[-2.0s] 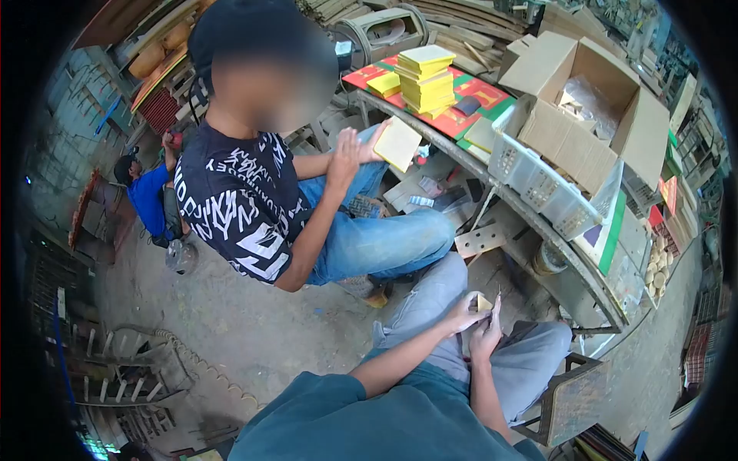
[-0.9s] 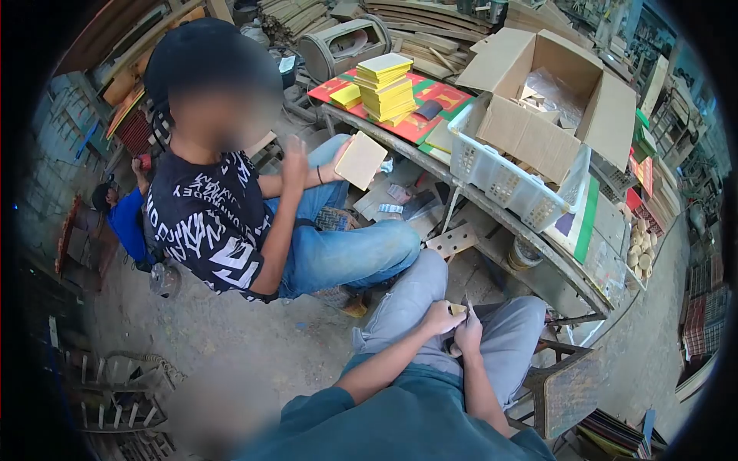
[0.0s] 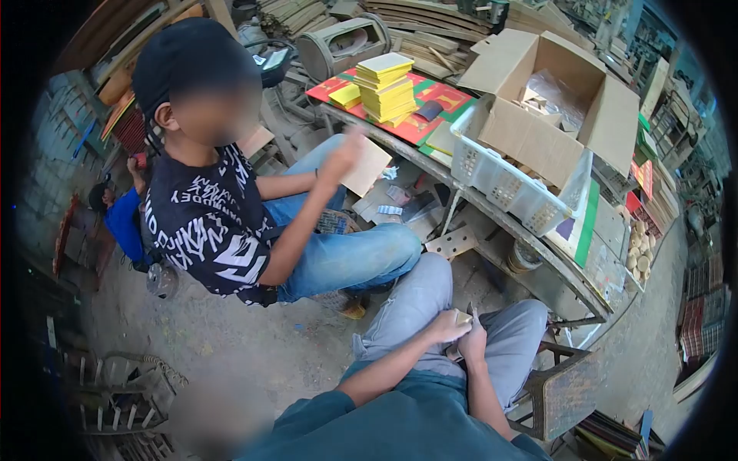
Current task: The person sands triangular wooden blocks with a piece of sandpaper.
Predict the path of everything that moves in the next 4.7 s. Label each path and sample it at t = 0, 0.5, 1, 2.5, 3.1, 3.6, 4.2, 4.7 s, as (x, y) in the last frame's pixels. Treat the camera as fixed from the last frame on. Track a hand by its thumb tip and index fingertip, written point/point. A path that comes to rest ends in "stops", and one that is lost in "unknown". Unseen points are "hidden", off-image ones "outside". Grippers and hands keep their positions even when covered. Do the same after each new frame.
triangular wooden block: (462, 318) hidden hidden (477, 319) (479, 317) (483, 317) (476, 311) (473, 308)
piece of sandpaper with blue-white backing: (473, 315) (474, 313) (475, 314) (487, 317) (489, 311) (502, 322) (516, 319) (484, 302)
left hand: (472, 322)/(460, 325) (476, 309)/(467, 322) (471, 306)/(462, 323) (481, 328)/(478, 320) (481, 324)/(482, 312) (484, 326)/(480, 317) (484, 314)/(473, 311) (476, 317)/(478, 299)
right hand: (468, 328)/(478, 307) (463, 323)/(476, 307) (471, 330)/(474, 310) (485, 336)/(487, 309) (489, 329)/(494, 303) (500, 337)/(494, 314) (512, 330)/(515, 315) (486, 323)/(487, 294)

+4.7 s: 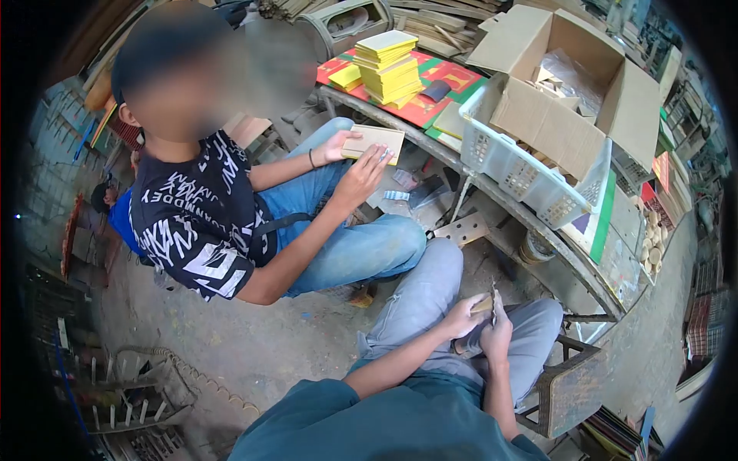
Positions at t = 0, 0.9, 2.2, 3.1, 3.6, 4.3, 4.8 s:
piece of sandpaper with blue-white backing: (494, 302) (484, 310) (488, 308) (502, 311) (490, 312) (519, 320) (514, 313)
right hand: (495, 324)/(497, 293) (482, 326)/(493, 299) (488, 324)/(496, 294) (500, 327)/(506, 303) (487, 331)/(496, 305) (512, 334)/(522, 311) (506, 332)/(517, 305)

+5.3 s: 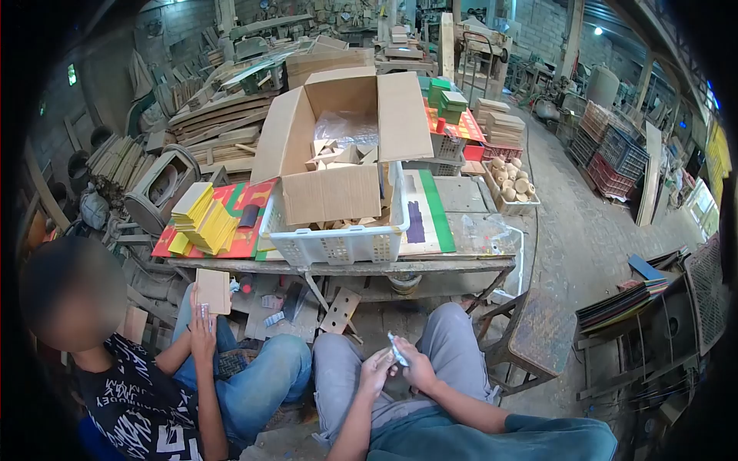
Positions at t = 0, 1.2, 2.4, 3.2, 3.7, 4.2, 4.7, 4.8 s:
triangular wooden block: (386, 358) (384, 354) (359, 366) (350, 357) (335, 350) (321, 337) (305, 321) (305, 322)
piece of sandpaper with blue-white backing: (398, 350) (401, 340) (374, 351) (363, 339) (353, 328) (332, 329) (379, 242) (395, 252)
left hand: (392, 356)/(394, 349) (386, 356)/(388, 349) (355, 372)/(352, 360) (329, 341)/(353, 330) (319, 335)/(342, 330) (301, 309)/(332, 304) (282, 300)/(323, 273) (280, 300)/(325, 271)
right hand: (408, 363)/(395, 340) (412, 361)/(400, 347) (371, 367)/(367, 356) (376, 353)/(351, 338) (366, 339)/(339, 328) (347, 336)/(317, 329) (372, 259)/(364, 239) (392, 263)/(388, 247)

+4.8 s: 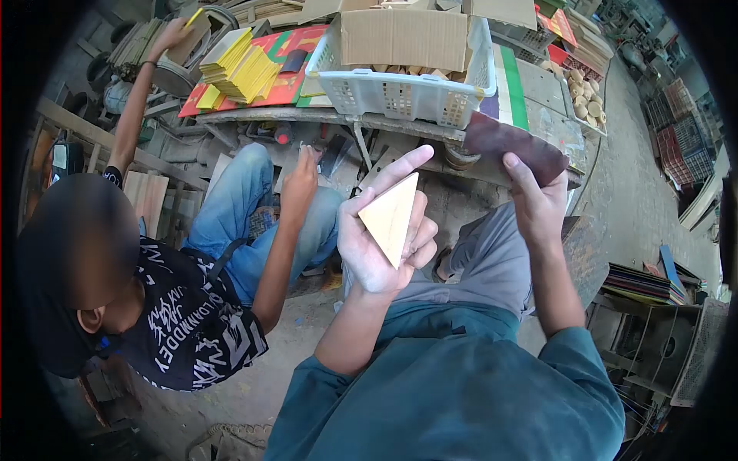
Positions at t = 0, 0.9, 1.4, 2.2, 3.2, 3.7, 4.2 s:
triangular wooden block: (391, 218) hidden hidden (403, 198) (412, 223) (401, 202) (394, 217)
piece of sandpaper with blue-white backing: (514, 148) (420, 222) (418, 226) (403, 246) (435, 202) (437, 206) (439, 228)
left hand: (361, 185)/(426, 148) (377, 186)/(414, 164) (386, 194)/(416, 193) (377, 194)/(407, 181) (388, 204)/(376, 163) (398, 212)/(398, 188) (398, 236)/(383, 208)
right hand: (508, 159)/(507, 137) (422, 246)/(412, 194) (424, 256)/(409, 205) (411, 263)/(402, 220) (444, 213)/(427, 186) (437, 221)/(433, 191) (440, 232)/(428, 211)

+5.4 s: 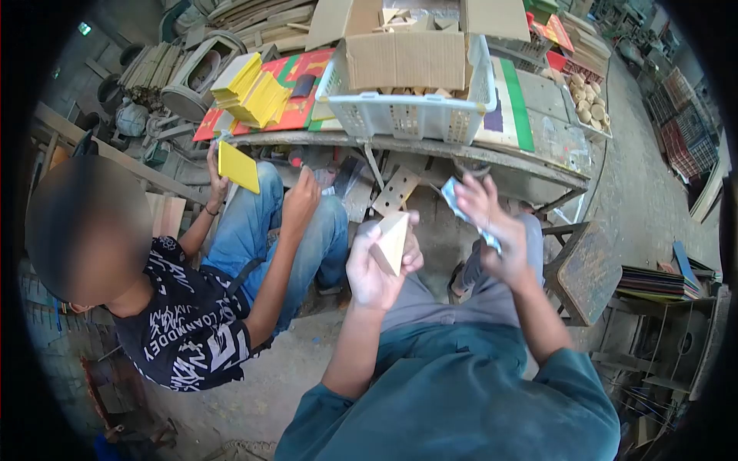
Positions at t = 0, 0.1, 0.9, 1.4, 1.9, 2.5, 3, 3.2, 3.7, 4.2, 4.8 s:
triangular wooden block: (392, 241) (398, 245) hidden hidden hidden hidden hidden hidden hidden hidden (420, 259)
piece of sandpaper with blue-white backing: (468, 213) (466, 231) (420, 267) (407, 261) (421, 269) (419, 267) (420, 272) (419, 261) (419, 262) (419, 273) (461, 242)
left hand: (375, 228)/(406, 212) (383, 229)/(408, 212) (304, 185)/(308, 172) (319, 189)/(313, 174) (386, 236)/(397, 239) (406, 250)/(421, 254) (405, 248)/(420, 253) (407, 249)/(422, 255) (401, 249)/(416, 251) (401, 248)/(416, 253) (409, 246)/(423, 252)
right hand: (484, 238)/(456, 201) (479, 257)/(457, 222) (422, 278)/(413, 257) (406, 272)/(411, 259) (424, 282)/(421, 264) (430, 285)/(424, 260) (425, 285)/(419, 262) (426, 279)/(420, 255) (425, 280)/(420, 259) (425, 287)/(420, 263) (466, 253)/(459, 241)

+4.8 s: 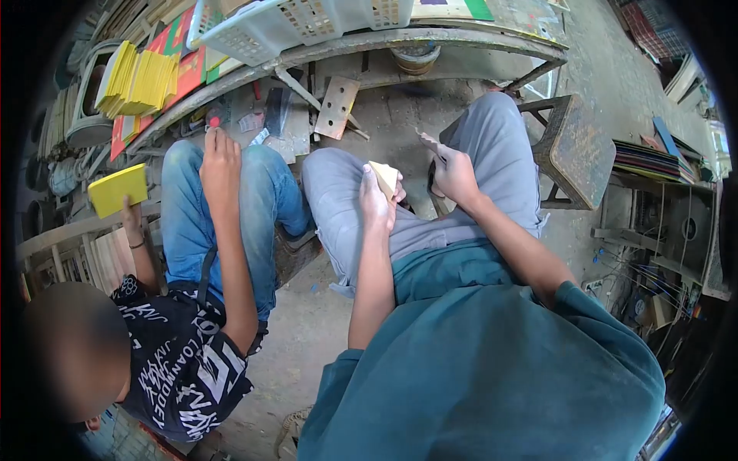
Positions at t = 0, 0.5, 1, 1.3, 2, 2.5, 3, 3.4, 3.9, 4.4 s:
triangular wooden block: (384, 177) (387, 167) (391, 165) (400, 170) (389, 178) (397, 176) (399, 175) (385, 180) (378, 172) (377, 167)
piece of sandpaper with blue-white backing: (429, 143) (441, 145) (411, 139) (411, 145) (411, 173) (414, 159) (413, 156) (402, 173) (404, 160) (402, 144)
left hand: (366, 166)/(385, 168) (394, 172)/(389, 153) (393, 172)/(384, 150) (416, 177)/(404, 153) (410, 181)/(405, 166) (414, 179)/(411, 168) (410, 185)/(407, 168) (405, 179)/(401, 165) (386, 176)/(388, 160) (380, 173)/(379, 156)
right hand: (439, 155)/(426, 142) (447, 156)/(439, 146) (429, 164)/(414, 139) (430, 170)/(411, 143) (421, 193)/(407, 162) (423, 182)/(409, 155) (422, 183)/(406, 155) (420, 189)/(401, 163) (428, 179)/(399, 159) (419, 164)/(392, 144)

